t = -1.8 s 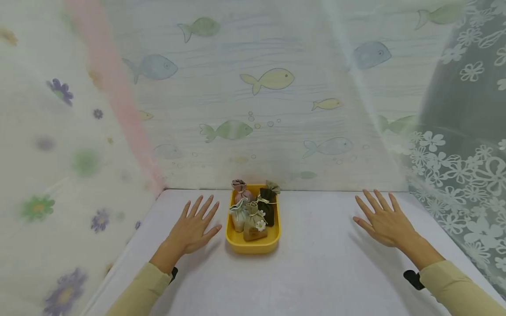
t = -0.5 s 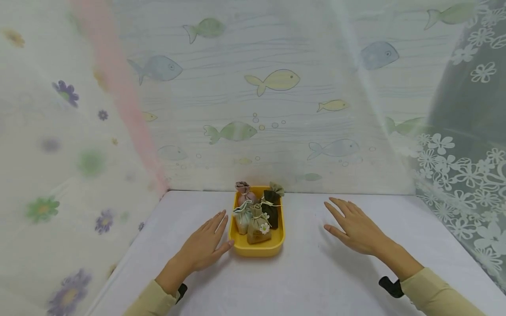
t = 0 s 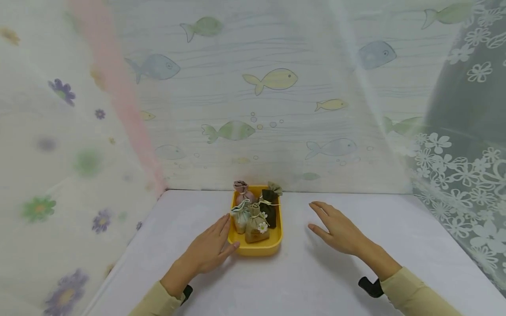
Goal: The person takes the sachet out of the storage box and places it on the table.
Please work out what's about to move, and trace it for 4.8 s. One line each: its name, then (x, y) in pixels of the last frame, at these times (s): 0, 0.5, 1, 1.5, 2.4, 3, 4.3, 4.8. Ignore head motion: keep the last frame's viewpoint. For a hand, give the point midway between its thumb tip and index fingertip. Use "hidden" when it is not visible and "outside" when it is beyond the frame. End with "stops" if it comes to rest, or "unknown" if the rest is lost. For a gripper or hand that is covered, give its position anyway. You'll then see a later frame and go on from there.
tan sachet with white flower: (256, 228) (256, 228) (256, 228) (256, 228) (254, 230) (255, 232) (263, 218) (277, 215)
right hand: (307, 215) (289, 217) (271, 219) (260, 216) (253, 220) (253, 221) (262, 212) (277, 208)

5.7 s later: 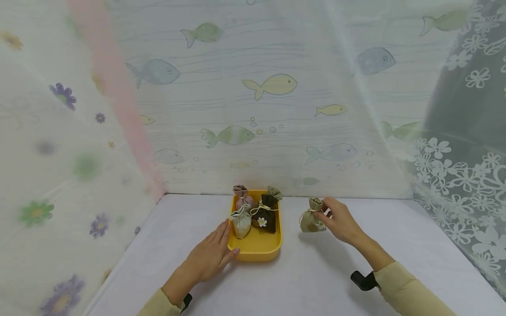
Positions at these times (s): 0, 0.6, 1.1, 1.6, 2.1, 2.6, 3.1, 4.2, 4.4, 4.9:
tan sachet with white flower: (312, 219) (329, 215) (338, 213) stops
right hand: (312, 213) (330, 209) (339, 206) (341, 208) (342, 208) (349, 208) (346, 208) (307, 213) (299, 214) (283, 213)

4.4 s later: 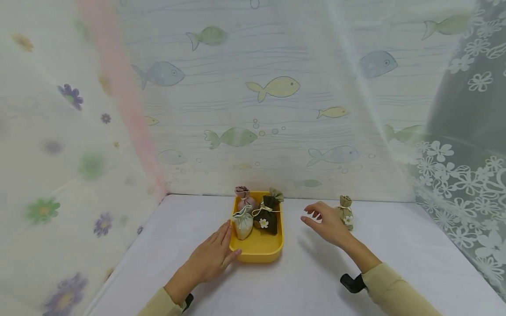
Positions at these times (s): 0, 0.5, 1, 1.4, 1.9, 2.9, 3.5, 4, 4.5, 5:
dark brown sachet: (267, 218) (267, 218) (267, 218) (267, 218) (267, 218) (268, 216) (269, 210) (273, 207) (289, 207) (312, 217)
right hand: (301, 215) (285, 214) (277, 211) (271, 212) (265, 212) (266, 210) (269, 205) (275, 202) (291, 203) (315, 211)

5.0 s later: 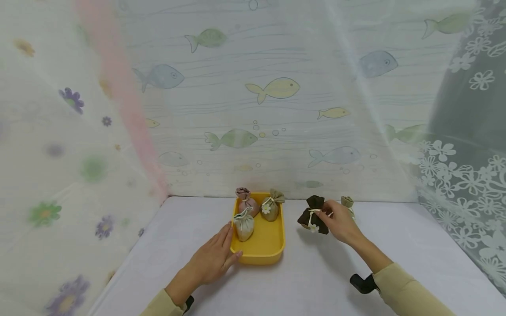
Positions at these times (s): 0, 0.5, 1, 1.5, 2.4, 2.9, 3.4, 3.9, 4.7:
dark brown sachet: (313, 218) (330, 223) (338, 228) stops
right hand: (316, 212) (333, 219) (340, 224) (345, 224) (351, 224) (353, 225) (345, 224) (333, 224) (300, 225)

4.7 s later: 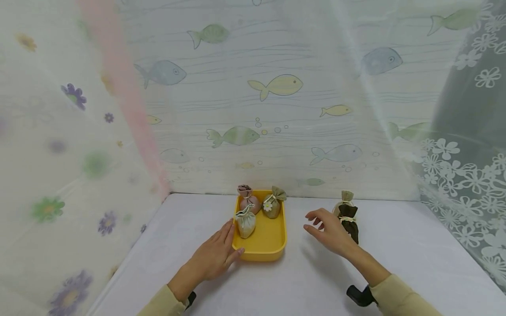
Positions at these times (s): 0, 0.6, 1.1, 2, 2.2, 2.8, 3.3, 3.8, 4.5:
right hand: (302, 223) (279, 223) (262, 221) (248, 216) (246, 216) (245, 219) (245, 218) (246, 217) (256, 216)

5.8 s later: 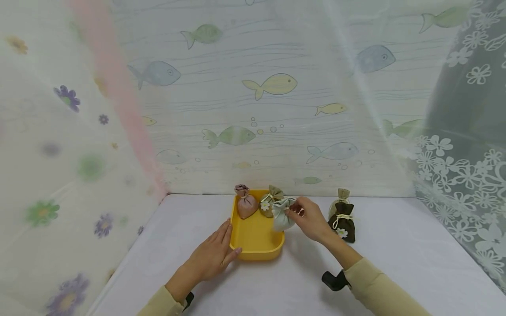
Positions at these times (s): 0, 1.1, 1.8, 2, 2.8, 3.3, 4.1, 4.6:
pale silver-green sachet: (283, 216) (305, 211) stops
right hand: (285, 212) (309, 204) (308, 207) (308, 208) (310, 201) (293, 204) (270, 206) (270, 204)

